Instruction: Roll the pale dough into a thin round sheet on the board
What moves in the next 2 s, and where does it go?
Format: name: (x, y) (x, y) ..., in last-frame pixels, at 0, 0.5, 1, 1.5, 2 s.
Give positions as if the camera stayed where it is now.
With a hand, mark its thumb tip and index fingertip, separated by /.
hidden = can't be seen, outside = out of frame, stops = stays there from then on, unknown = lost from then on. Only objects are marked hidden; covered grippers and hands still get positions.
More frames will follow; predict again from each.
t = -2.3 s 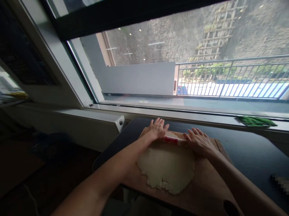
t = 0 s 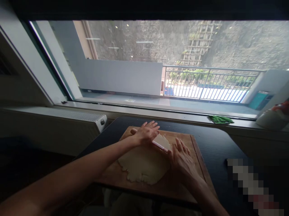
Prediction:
wooden rolling pin: (161, 148) (163, 149) (158, 149) (183, 154) (190, 158)
left hand: (157, 135)/(158, 130) (162, 134)/(161, 131) (160, 135)/(161, 131) (145, 132)/(141, 132) (146, 133)/(144, 135)
right hand: (170, 158)/(171, 148) (171, 158)/(174, 149) (163, 161)/(164, 150) (193, 164)/(188, 158) (169, 151)/(168, 148)

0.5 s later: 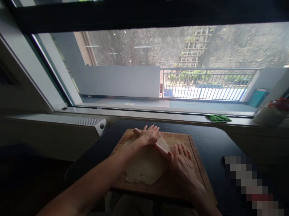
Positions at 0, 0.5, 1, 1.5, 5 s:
pale dough sheet: (145, 161) (145, 161) (143, 158) (142, 157) (140, 154)
wooden rolling pin: (161, 149) (156, 150) (180, 154) (186, 157) (171, 141)
left hand: (159, 135)/(159, 131) (158, 135)/(158, 132) (143, 133)/(139, 134) (143, 134)/(142, 136) (140, 137)/(139, 140)
right hand: (168, 158)/(172, 149) (160, 160)/(161, 149) (190, 162)/(185, 157) (166, 150)/(165, 148) (154, 132)/(157, 126)

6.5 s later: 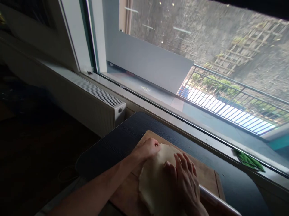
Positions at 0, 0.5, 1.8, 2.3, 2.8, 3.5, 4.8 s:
pale dough sheet: (163, 181) (170, 182) (168, 179) (166, 176) (168, 178) (170, 181) (166, 184)
wooden rolling pin: (200, 189) (208, 182) (200, 171) (199, 171) (204, 169) (202, 181) (201, 195)
right hand: (175, 155)/(178, 145) (181, 160)/(181, 167) (176, 145)/(175, 142) (176, 145)/(176, 141) (184, 152)/(185, 160) (172, 147)/(176, 144) (172, 158)/(170, 152)

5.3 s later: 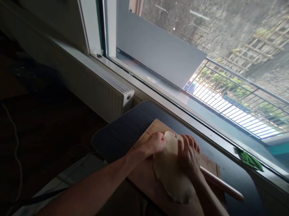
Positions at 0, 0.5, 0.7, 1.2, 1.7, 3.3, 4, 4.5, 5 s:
pale dough sheet: (173, 168) (179, 167) (181, 175) (178, 171) (181, 172) (173, 172) stops
wooden rolling pin: (208, 175) (217, 183) (216, 188) (213, 186) hidden (218, 188) (214, 179) (217, 178) (214, 178)
left hand: (163, 140)/(163, 144) (175, 142)/(174, 141) (173, 149)/(172, 147) (170, 145)/(168, 144) (171, 144)/(168, 144) (173, 144)/(170, 146) (172, 143)/(170, 147) (178, 143)/(175, 142) unknown
right hand: (180, 143)/(181, 137) (193, 157)/(193, 165) (190, 156)/(190, 163) (187, 143)/(190, 139) unknown

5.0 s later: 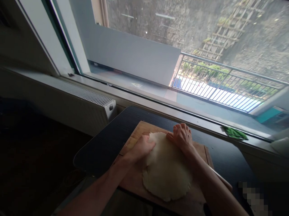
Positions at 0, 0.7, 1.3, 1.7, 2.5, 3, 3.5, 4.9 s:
pale dough sheet: (165, 168) (164, 169) (165, 170) (163, 170) (159, 169) (167, 170) (165, 171) (172, 176)
wooden rolling pin: (200, 161) (194, 162) (196, 168) (195, 165) (190, 166) (200, 160) (196, 161) (204, 161)
right hand: (169, 136)/(173, 135) (165, 136)/(167, 130) (175, 148)/(176, 152) (172, 137)/(173, 135) (165, 136)/(167, 129) (179, 138)/(181, 144) (168, 137)/(173, 134) (183, 142)/(184, 147)

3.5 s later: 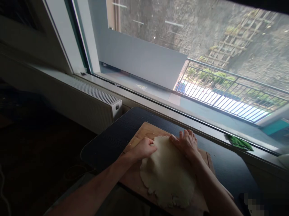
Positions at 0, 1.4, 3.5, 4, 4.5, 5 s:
pale dough sheet: (168, 172) (174, 178) hidden (167, 175) (167, 174) (164, 177)
wooden rolling pin: (200, 166) (208, 167) (214, 179) (198, 164) (197, 161) (198, 175)
left hand: (157, 149)/(156, 153) (170, 141)/(167, 143) unknown
right hand: (172, 139)/(177, 137) (187, 145)/(187, 150) (185, 145)/(188, 151) (173, 140)/(174, 141) (175, 136)/(174, 136) (171, 144)/(171, 139)

